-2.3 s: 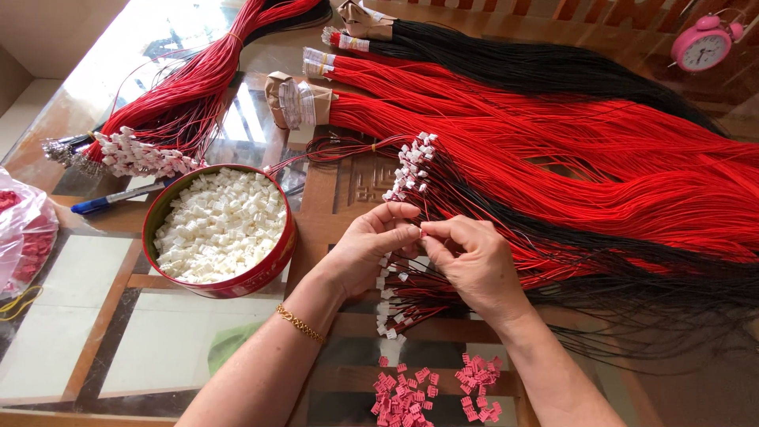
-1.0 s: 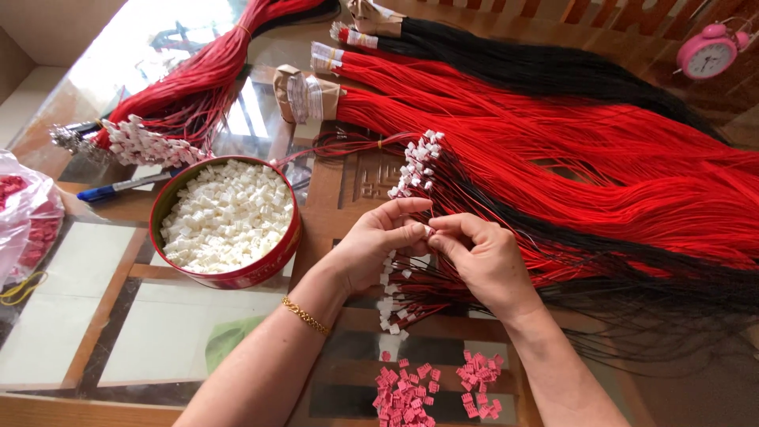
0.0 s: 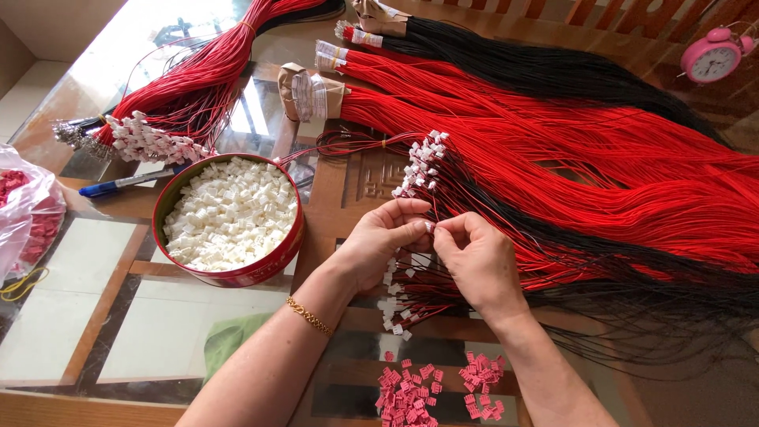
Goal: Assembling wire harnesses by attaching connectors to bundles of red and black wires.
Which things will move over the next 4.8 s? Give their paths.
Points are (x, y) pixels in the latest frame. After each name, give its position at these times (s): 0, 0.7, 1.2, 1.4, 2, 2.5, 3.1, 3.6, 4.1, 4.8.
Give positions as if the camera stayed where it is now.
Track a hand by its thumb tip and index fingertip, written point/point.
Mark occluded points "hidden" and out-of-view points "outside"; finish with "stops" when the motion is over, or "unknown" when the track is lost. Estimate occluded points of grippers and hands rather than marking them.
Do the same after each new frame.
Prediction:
small pink clip: hidden hidden hidden hidden hidden hidden hidden (450, 369) (458, 241) (431, 225)
left hand: (422, 223)/(423, 205) (426, 227)/(428, 203) (413, 213)/(416, 190) (409, 209)/(417, 192) (433, 215)/(436, 206) (433, 213)/(434, 205) (428, 214)/(437, 210) (427, 218)/(434, 215) (421, 217)/(425, 208) (422, 220)/(420, 199)
right hand: (437, 237)/(436, 234) (440, 238)/(436, 232) (428, 268)/(422, 259) (447, 243)/(441, 240) (451, 241)/(443, 239) (479, 355)/(479, 352) (485, 344)/(487, 348) (452, 368)/(471, 368) (463, 242)/(457, 226) (428, 234)/(427, 221)

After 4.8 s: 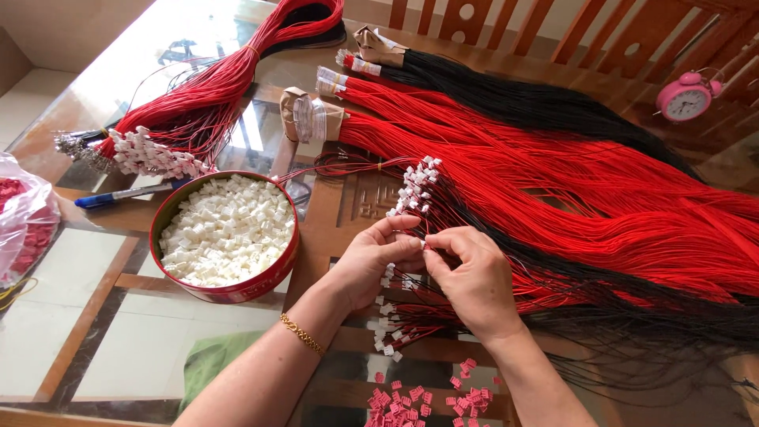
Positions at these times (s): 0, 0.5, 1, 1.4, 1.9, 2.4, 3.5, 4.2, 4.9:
left hand: (417, 240)/(415, 219) (417, 240)/(416, 221) (417, 238)/(416, 219) (419, 241)/(417, 222) (417, 242)/(416, 222) (421, 248)/(420, 225) (408, 230)/(420, 219) (424, 235)/(431, 231) (424, 232)/(430, 234)
right hand: (423, 254)/(422, 241) (419, 258)/(423, 248) (422, 246)/(423, 238) (422, 250)/(422, 245) (425, 251)/(424, 245) (430, 261)/(426, 256) (416, 285)/(419, 283) (474, 288)/(465, 283) (514, 385)/(510, 376)

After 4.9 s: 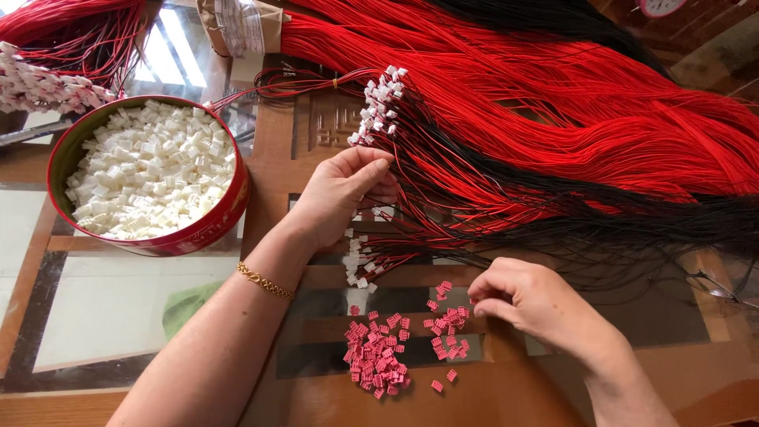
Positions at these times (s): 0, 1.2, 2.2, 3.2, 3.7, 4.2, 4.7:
bunch of red and black wires with white connectors: (390, 170) (383, 169) (383, 176) (383, 171) (382, 175) (382, 179) (381, 184)
small pink clip: (473, 301) (403, 176) (390, 176) (389, 167) (388, 173) hidden hidden
left hand: (382, 162)/(389, 165) (372, 169)/(377, 163) (378, 174)/(372, 151) (378, 171)/(366, 152) (379, 177)/(369, 156) (384, 185)/(374, 155) (389, 193)/(386, 162)
right hand: (481, 310)/(477, 303) (410, 173)/(405, 171) (388, 188)/(390, 174) (382, 178)/(382, 168) (384, 182)/(384, 173) (385, 194)/(384, 185) (384, 203)/(384, 193)

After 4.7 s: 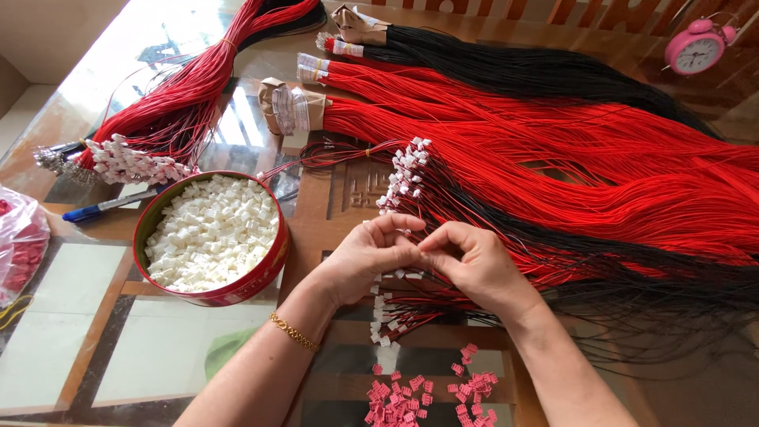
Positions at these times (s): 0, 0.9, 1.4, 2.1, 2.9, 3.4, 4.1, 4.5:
bunch of red and black wires with white connectors: (414, 243) (401, 254) (411, 236) (452, 234) (440, 236) (427, 237) stops
small pink clip: hidden hidden hidden hidden hidden (473, 343) (504, 301) (459, 249)
left hand: (421, 252)/(420, 222) (363, 189)/(402, 194) (360, 185)/(399, 183) (455, 217)/(442, 203) (433, 232)/(434, 227) (428, 224)/(424, 227) (425, 233)/(430, 226) (419, 231)/(423, 224)
right hand: (417, 261)/(417, 252) (405, 282)/(414, 255) (421, 261)/(426, 253) (452, 245)/(457, 243) (452, 244)/(446, 248) (483, 352)/(477, 345) (504, 300)/(518, 296) (464, 258)/(459, 239)

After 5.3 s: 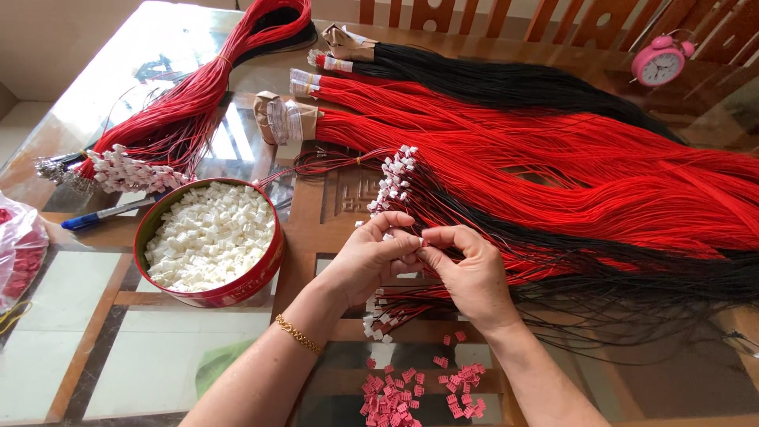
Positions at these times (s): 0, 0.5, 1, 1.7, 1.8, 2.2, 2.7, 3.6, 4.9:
bunch of red and black wires with white connectors: (419, 242) (422, 240) (419, 241) (422, 251) (421, 251) (420, 247) (419, 242) (411, 230) (403, 227)
small pink clip: hidden hidden hidden hidden hidden hidden (445, 358) (445, 358) (408, 234)
left hand: (418, 237)/(411, 219) (419, 237)/(411, 220) (416, 238)/(410, 218) (425, 247)/(419, 225) (425, 246)/(420, 226) (421, 246)/(418, 222) (418, 239)/(417, 220) (409, 228)/(410, 215) (395, 219)/(399, 223)
right hand: (414, 254)/(417, 242) (418, 247)/(421, 242) (419, 251)/(419, 243) (420, 258)/(422, 249) (412, 258)/(415, 249) (419, 255)/(417, 249) (421, 246)/(420, 237) (454, 342)/(456, 338) (400, 243)/(405, 230)

